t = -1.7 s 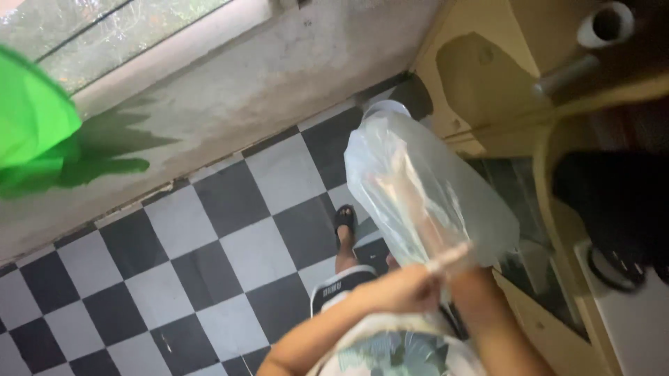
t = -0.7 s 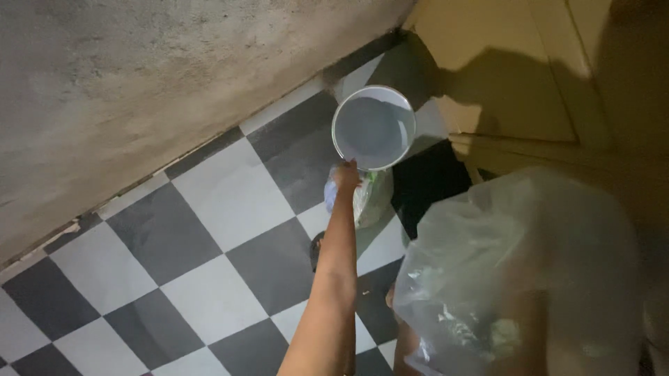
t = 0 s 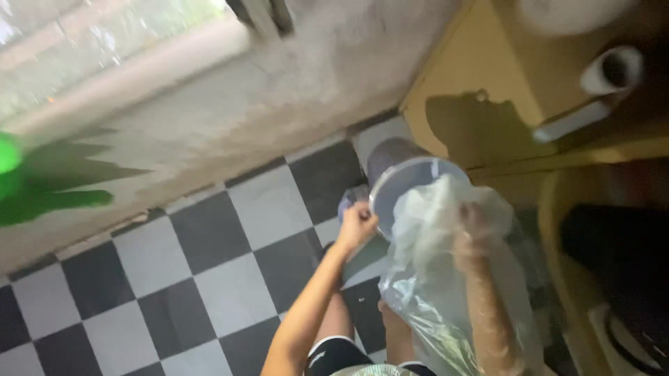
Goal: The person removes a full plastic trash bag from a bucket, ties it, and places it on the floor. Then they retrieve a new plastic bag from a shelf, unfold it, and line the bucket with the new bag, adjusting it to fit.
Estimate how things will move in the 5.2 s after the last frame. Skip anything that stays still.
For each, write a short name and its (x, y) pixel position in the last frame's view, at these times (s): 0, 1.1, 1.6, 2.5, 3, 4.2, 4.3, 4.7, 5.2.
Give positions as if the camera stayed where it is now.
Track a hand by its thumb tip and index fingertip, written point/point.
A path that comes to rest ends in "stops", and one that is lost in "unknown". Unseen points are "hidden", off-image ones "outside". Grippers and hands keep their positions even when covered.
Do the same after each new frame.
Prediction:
striped bucket with white interior: (413, 188) (384, 213) (419, 252) (413, 257) (426, 267) (345, 210) (346, 210) (338, 192) (328, 196)
clear plastic bin liner: (458, 266) (435, 236) (426, 256) (421, 271) (424, 279) (362, 214) (365, 220) (356, 209) (344, 203)
left hand: (374, 216)/(374, 210) (349, 252)/(354, 250) (375, 271)/(380, 263) (337, 256)/(315, 226) (311, 246)/(323, 232) (286, 245)/(287, 231) (289, 247)/(289, 235) (285, 234)/(289, 223) (276, 239)/(278, 228)
right hand: (457, 220)/(460, 203) (395, 254)/(379, 241) (350, 214)/(346, 202) (454, 214)/(459, 203) (454, 229)/(443, 209) (455, 186)/(456, 184) (464, 193)/(471, 157) (382, 290)/(373, 286) (426, 220)/(439, 198)

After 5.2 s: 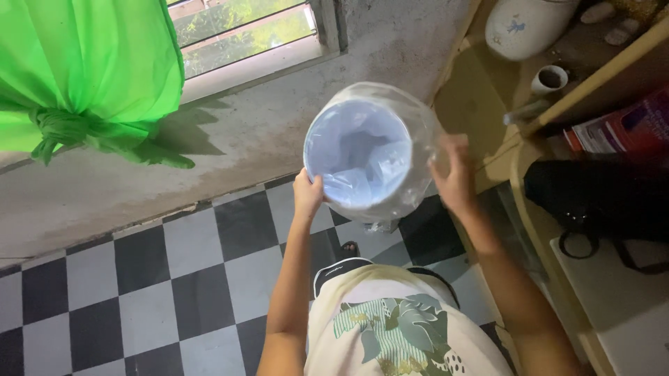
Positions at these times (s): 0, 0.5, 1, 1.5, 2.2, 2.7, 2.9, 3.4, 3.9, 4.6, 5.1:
striped bucket with white interior: (358, 154) (345, 151) (373, 170) (358, 194) (354, 203) (349, 217) (363, 200) (405, 170) (418, 145) (401, 145) (442, 188)
clear plastic bin liner: (369, 157) (359, 168) (377, 185) (362, 199) (359, 211) (352, 222) (369, 211) (398, 184) (413, 162) (397, 167) (433, 203)
left hand: (317, 176)/(319, 171) (310, 178)/(314, 174) (327, 179)/(326, 166) (362, 170)/(363, 165) (392, 211)/(392, 205) (377, 194)/(378, 189) (375, 190)/(376, 186) (329, 172)/(334, 162) (361, 193)/(364, 182) (363, 199)/(372, 211) (404, 234)/(398, 237)
right hand: (426, 162)/(435, 142) (427, 179)/(423, 175) (413, 164)/(424, 151) (402, 185)/(406, 163) (398, 196)/(401, 175) (396, 204)/(394, 185) (408, 192)/(409, 179) (449, 170)/(455, 172) (457, 161)/(461, 167) (441, 167)/(443, 164) (474, 220)/(477, 219)

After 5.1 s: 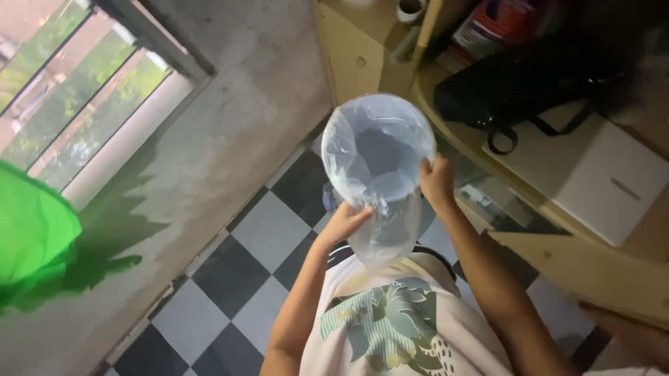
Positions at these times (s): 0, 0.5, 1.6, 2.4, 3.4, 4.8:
striped bucket with white interior: (379, 148) (374, 155) (372, 159) (507, 225) (604, 209) (577, 173)
clear plastic bin liner: (379, 167) (375, 166) (372, 163) (506, 228) (598, 212) (574, 180)
left hand: (371, 210)/(369, 215) (393, 222)/(400, 216) (378, 222)/(380, 214) (472, 273)/(474, 271) (575, 264)/(568, 260) (571, 246)/(558, 235)
right hand: (422, 159)/(424, 157) (415, 172)/(416, 173) (407, 185)/(406, 190) (525, 271)/(525, 270) (633, 255)/(646, 248) (615, 127)/(607, 113)

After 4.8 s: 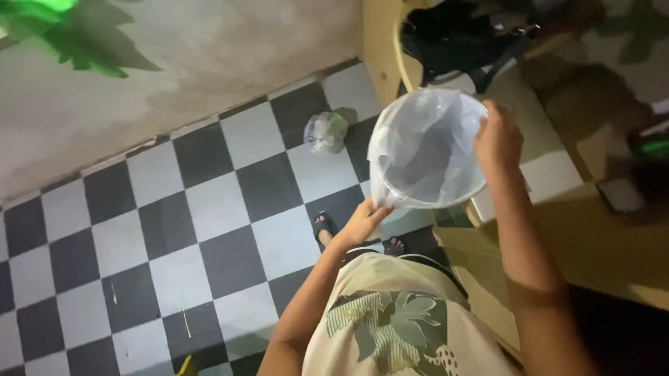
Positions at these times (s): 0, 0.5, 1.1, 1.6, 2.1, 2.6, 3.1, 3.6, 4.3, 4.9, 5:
striped bucket with white interior: (433, 148) (430, 151) (426, 153) (410, 147) (404, 152) (414, 185) (413, 221) (367, 234) (287, 185) (193, 86) (179, 74)
clear plastic bin liner: (426, 153) (423, 155) (413, 158) (402, 158) (396, 161) (406, 187) (407, 221) (370, 235) (285, 190) (204, 100) (196, 89)
left hand: (389, 208)/(391, 199) (371, 172)/(361, 160) (408, 152)/(408, 133) (350, 164)/(360, 164) (379, 163)/(389, 147) (427, 168)/(431, 164) (439, 188)/(443, 178) (388, 206)/(386, 194) (252, 205)/(253, 187) (181, 143)/(190, 133) (178, 136)/(190, 130)
right hand: (483, 119)/(485, 103) (481, 125)/(485, 109) (475, 129)/(479, 111) (462, 121)/(465, 106) (452, 126)/(455, 109) (468, 162)/(470, 144) (464, 202)/(464, 186) (403, 206)/(397, 190) (316, 153)/(310, 141) (213, 38)/(202, 21) (197, 19)/(185, 3)

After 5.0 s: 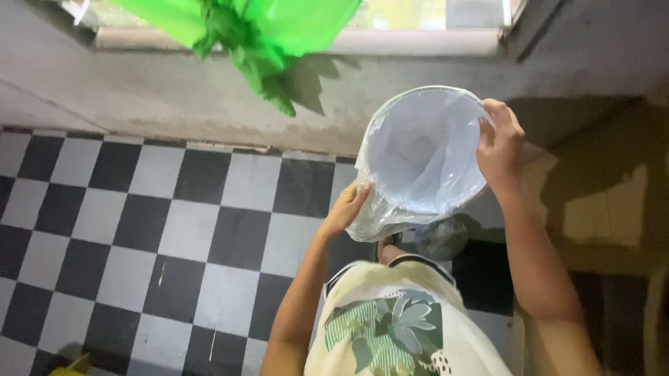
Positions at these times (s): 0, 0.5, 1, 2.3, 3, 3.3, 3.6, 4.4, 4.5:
striped bucket with white interior: (429, 149) (418, 84) (436, 77) (419, 100) (405, 132) (410, 129) (413, 121) (418, 167) (423, 174)
clear plastic bin liner: (421, 160) (411, 99) (429, 91) (412, 106) (400, 150) (398, 164) (397, 167) (418, 179) (422, 177)
left hand: (367, 183)/(371, 177) (358, 148)/(354, 127) (377, 162)/(383, 153) (370, 72)/(375, 69) (347, 130)/(350, 121) (348, 159)/(345, 154) (350, 168)/(344, 161) (367, 151)/(364, 152) (371, 144)/(367, 149)
right hand: (481, 115)/(485, 101) (471, 48)/(472, 33) (500, 47)/(504, 32) (479, 79)/(484, 63) (468, 130)/(473, 121) (457, 163)/(469, 156) (465, 154)/(468, 136) (475, 151)/(465, 150) (474, 149)/(469, 147)

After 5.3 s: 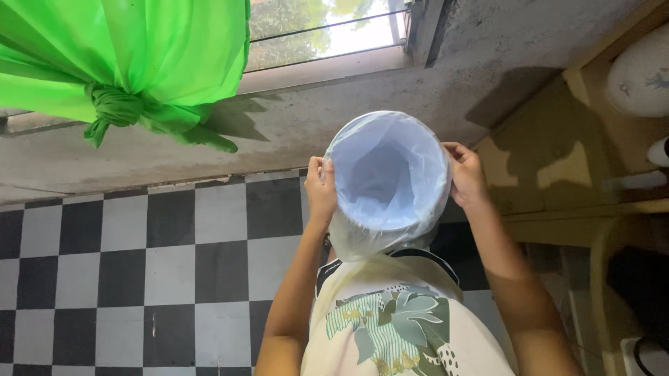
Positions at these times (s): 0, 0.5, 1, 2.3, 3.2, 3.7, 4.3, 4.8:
striped bucket with white interior: (388, 171) (383, 154) (386, 139) (400, 134) (423, 128) (426, 130) (407, 132) (415, 132)
clear plastic bin liner: (387, 182) (384, 165) (386, 152) (401, 147) (419, 139) (422, 135) (407, 138) (417, 135)
left hand: (330, 160)/(329, 168) (324, 154)/(325, 162) (332, 150)/(333, 157) (353, 153)/(352, 161) (426, 203)/(372, 156) (386, 194)/(384, 172) (392, 188)/(400, 196) (396, 188)/(384, 178)
right hand: (443, 147)/(436, 146) (450, 156)/(437, 154) (448, 149)/(443, 149) (455, 166)/(451, 161) (442, 172)/(439, 179) (440, 174)/(436, 177) (432, 176)/(428, 180) (432, 179)/(427, 182)

